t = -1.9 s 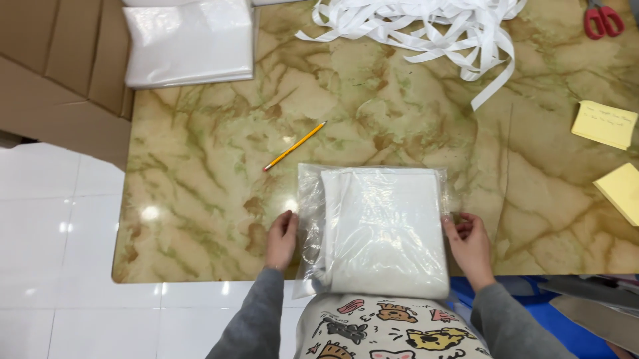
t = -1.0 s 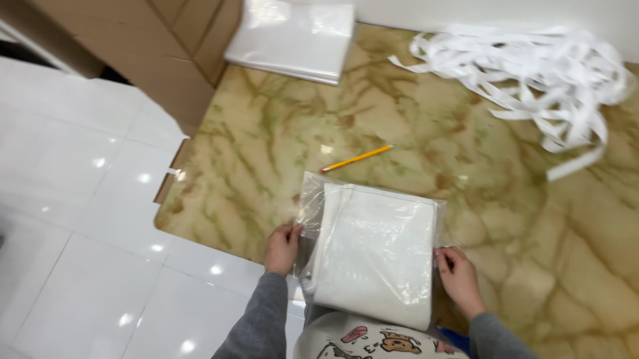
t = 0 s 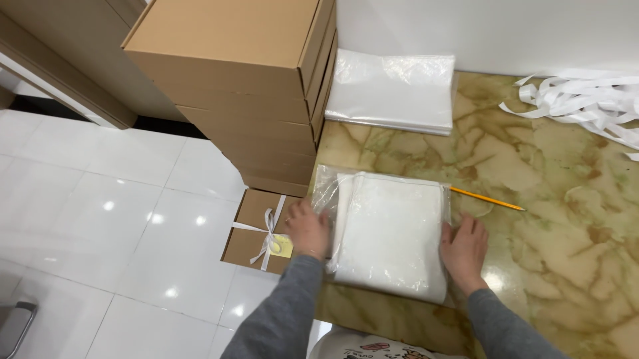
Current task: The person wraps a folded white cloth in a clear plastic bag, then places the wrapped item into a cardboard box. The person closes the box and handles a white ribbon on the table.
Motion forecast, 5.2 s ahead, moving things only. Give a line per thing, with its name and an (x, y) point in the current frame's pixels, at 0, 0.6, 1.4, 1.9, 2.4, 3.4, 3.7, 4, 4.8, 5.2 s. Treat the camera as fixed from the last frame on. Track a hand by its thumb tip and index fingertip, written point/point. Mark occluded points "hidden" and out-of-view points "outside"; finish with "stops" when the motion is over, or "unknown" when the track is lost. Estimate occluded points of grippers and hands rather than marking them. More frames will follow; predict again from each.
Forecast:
brown cardboard box: (228, 30) (228, 30) (228, 30) (228, 30) (228, 30) (228, 30) (228, 30) (228, 30) (200, 32) (201, 133)
left hand: (327, 210)/(308, 202) (380, 249)/(372, 215) (309, 294)/(291, 270) outside/(230, 338) outside (37, 238)/(49, 227) (60, 163)/(73, 155) (115, 85)/(135, 80) (101, 32)/(123, 9) (110, 98)/(146, 62)
right hand: (446, 225)/(462, 216) (382, 243)/(389, 217) (431, 280)/(431, 253) (371, 298)/(363, 273) (237, 293)/(236, 269) (162, 178)/(161, 177) (201, 145)/(201, 142) (275, 129)/(288, 124) (270, 93)/(268, 114) (208, 288)/(237, 291)

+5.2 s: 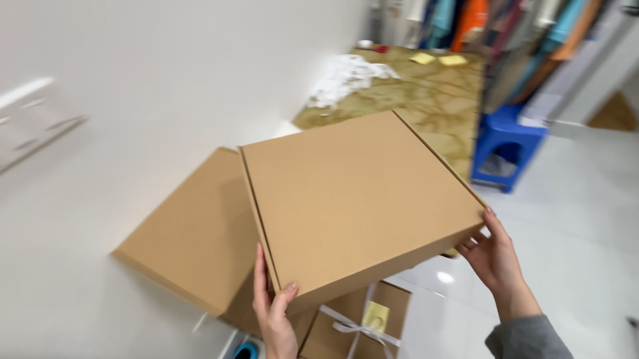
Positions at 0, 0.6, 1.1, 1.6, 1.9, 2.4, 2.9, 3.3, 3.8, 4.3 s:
brown cardboard box: (359, 199) (624, 229) (606, 190) (546, 119) (514, 109) (459, 101) (440, 96) (414, 98) (404, 104) (403, 100)
left hand: (291, 288)/(259, 245) (550, 259)/(516, 227) (546, 211)/(518, 191) (496, 131)/(479, 121) (475, 114)/(458, 108) (462, 102)/(441, 104) (461, 94)/(440, 101) (438, 95)/(421, 108) (437, 91)/(433, 113) (458, 70)/(464, 79)
right hand: (485, 210)/(479, 205) outside outside outside (615, 108)/(609, 113) (535, 77)/(530, 80) (497, 63)/(492, 69) (465, 60)/(461, 66) (446, 59)/(443, 69) (421, 57)/(415, 64)

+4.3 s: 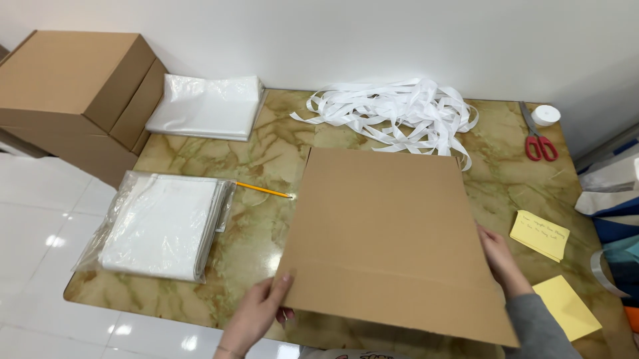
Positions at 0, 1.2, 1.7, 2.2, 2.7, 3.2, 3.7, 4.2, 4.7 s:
folded white cloth in clear plastic bag: (160, 225) (160, 225) (160, 225) (160, 225) (160, 225) (160, 225) (170, 230) (168, 233) (132, 236)
brown cardboard box: (384, 224) (387, 211) (386, 203) stops
left hand: (289, 275)/(294, 295) (331, 142)/(312, 120) (291, 232)/(275, 209) (97, 327)/(82, 304) outside/(22, 350) (63, 255)/(74, 247) (108, 214)/(117, 220) (118, 215)/(118, 224) (88, 216)/(76, 225)
right hand: (472, 224)/(465, 221) (468, 219)/(466, 218) (458, 215)/(476, 200) (265, 242)/(266, 221) (179, 282)/(200, 259) (231, 227)/(241, 224) (225, 214)/(240, 224) (225, 224)/(233, 231) (202, 243)/(207, 247)

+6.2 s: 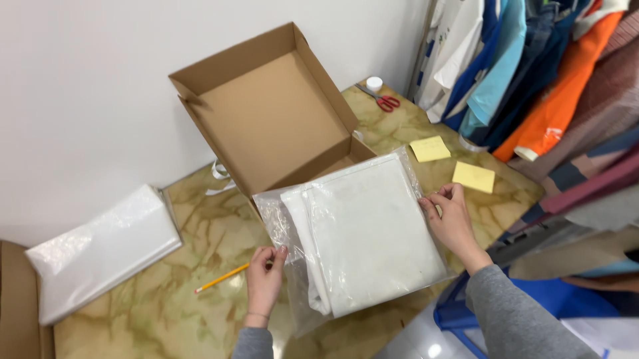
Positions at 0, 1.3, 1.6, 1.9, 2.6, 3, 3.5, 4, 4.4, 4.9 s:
folded white cloth in clear plastic bag: (354, 234) (342, 212) (342, 211) (342, 211) (342, 211) hidden hidden hidden hidden hidden
brown cardboard box: (305, 155) (305, 155) (305, 155) (325, 161) (341, 162) (361, 181) (366, 192) (356, 197) (364, 194) (398, 159)
left hand: (284, 249)/(281, 264) (293, 233)/(289, 239) (291, 224)/(277, 228) (242, 159)/(228, 166) (252, 211)/(261, 210) (288, 287)/(295, 274) (311, 295)/(309, 285) (322, 299)/(305, 296) (301, 304)/(298, 292) (290, 283)/(279, 259)
right hand: (422, 200)/(424, 204) (371, 179)/(378, 180) (372, 175)/(377, 173) (404, 178)/(405, 160) (414, 184)/(408, 187) (423, 155)/(421, 166) (431, 190)/(427, 190) (427, 214)/(421, 201) (456, 182)/(439, 191) (473, 124)/(449, 120)

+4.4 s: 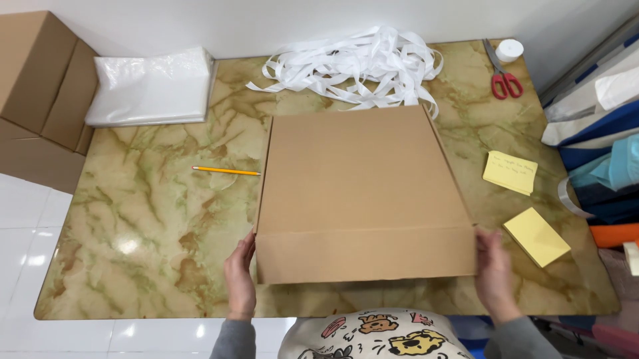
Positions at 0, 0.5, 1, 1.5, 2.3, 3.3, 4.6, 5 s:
brown cardboard box: (359, 184) (387, 179) (370, 125) (365, 112) (371, 138) (371, 187) outside (88, 333)
left hand: (241, 242)/(253, 229) (215, 225)/(223, 196) (241, 138)/(239, 133) (245, 120)/(227, 107) (241, 150)/(227, 124) (287, 241)/(284, 234) outside outside
right hand: (499, 233)/(471, 229) (570, 186)/(544, 159) (513, 92)/(518, 62) (526, 22)/(508, 12) (515, 121)/(528, 80) (456, 232)/(453, 229) (206, 304)/(207, 304) (227, 275)/(228, 269)

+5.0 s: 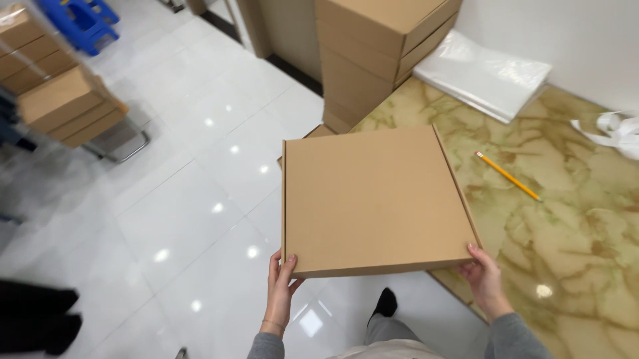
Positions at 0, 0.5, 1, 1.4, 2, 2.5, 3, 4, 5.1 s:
brown cardboard box: (371, 201) (412, 166) (437, 136) (439, 130) (429, 128) stops
long white ribbon: hidden hidden hidden hidden hidden hidden outside outside (507, 337)
left hand: (292, 257)/(292, 250) (331, 171)/(333, 170) (358, 115)/(354, 124) (366, 111)/(360, 119) (433, 122)/(442, 115) (588, 230)/(601, 232) (585, 240)/(592, 245) (502, 307)/(500, 317) (427, 243)/(429, 219)
right hand: (470, 248)/(469, 244) (478, 234)/(478, 230) (481, 202)/(475, 206) (481, 189)/(471, 196) (547, 256)/(547, 254) outside outside (605, 298)/(580, 294) outside

